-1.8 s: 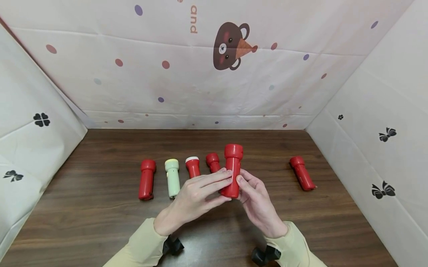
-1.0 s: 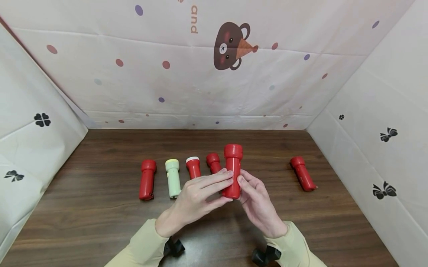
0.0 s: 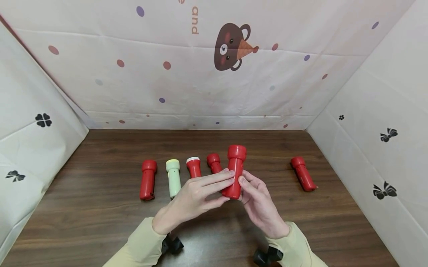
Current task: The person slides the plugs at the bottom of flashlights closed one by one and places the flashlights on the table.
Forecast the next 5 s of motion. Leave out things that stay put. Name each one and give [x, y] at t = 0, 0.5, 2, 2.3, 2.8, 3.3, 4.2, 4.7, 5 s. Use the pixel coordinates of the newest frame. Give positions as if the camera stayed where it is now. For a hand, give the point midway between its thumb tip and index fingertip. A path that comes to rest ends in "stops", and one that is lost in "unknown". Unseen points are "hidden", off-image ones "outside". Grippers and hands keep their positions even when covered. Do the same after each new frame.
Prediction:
slim red flashlight: [234, 171] [234, 171] [234, 171] [234, 171] [231, 175] [233, 174] [243, 166] stops
left hand: [233, 192] [234, 192] [235, 192] [233, 188] [224, 165] [228, 161] [238, 152] stops
right hand: [237, 175] [236, 176] [235, 176] [235, 175] [233, 177] [232, 177] [243, 168] stops

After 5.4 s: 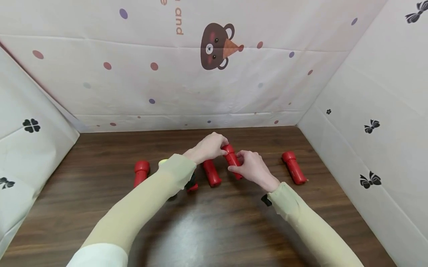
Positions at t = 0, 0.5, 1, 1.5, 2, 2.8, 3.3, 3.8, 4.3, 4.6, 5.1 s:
slim red flashlight: [233, 161] [230, 162] [230, 162] [231, 161] [232, 162] [224, 163] stops
left hand: [229, 151] [226, 154] [225, 156] [225, 154] [225, 154] [231, 148] [239, 154] [247, 161] [254, 168] [256, 170] [257, 174]
right hand: [233, 164] [231, 169] [230, 169] [230, 168] [230, 167] [233, 161] [258, 157] [281, 158] [294, 163] [295, 169] [293, 169]

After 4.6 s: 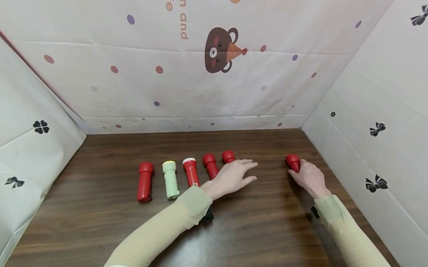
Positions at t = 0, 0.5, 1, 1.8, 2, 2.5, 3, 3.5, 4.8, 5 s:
red flashlight with yellow switch: [297, 170] [294, 168] [279, 164] [266, 158] [263, 157] [255, 157] [247, 158] [239, 158] [227, 160] [226, 160]
left hand: [259, 172] [260, 176] [260, 176] [263, 175] [263, 175] [255, 177] [248, 177] [239, 180] [227, 182] [226, 182]
right hand: [298, 171] [296, 171] [280, 162] [268, 156] [265, 155] [257, 155] [250, 155] [242, 157] [230, 161] [229, 161]

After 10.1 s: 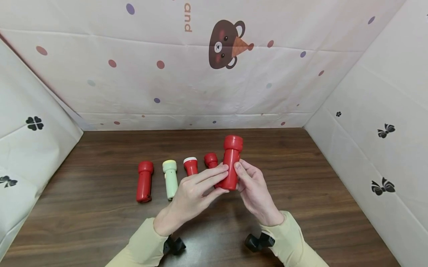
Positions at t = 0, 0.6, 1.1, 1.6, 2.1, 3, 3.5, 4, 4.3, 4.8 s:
red flashlight with yellow switch: [231, 162] [230, 162] [229, 162] [229, 162] [228, 163] [220, 170] [218, 172] [219, 170] [222, 165] [235, 158]
left hand: [230, 185] [231, 185] [230, 185] [231, 185] [229, 183] [211, 164] [213, 161] [217, 159] [220, 156] [233, 147]
right hand: [232, 163] [232, 163] [231, 163] [231, 163] [230, 163] [221, 169] [217, 172] [219, 171] [223, 167] [236, 161]

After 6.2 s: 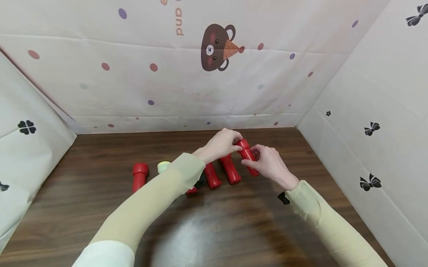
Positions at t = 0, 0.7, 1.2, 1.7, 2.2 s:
left hand: [244, 146] [244, 152] [242, 153] stops

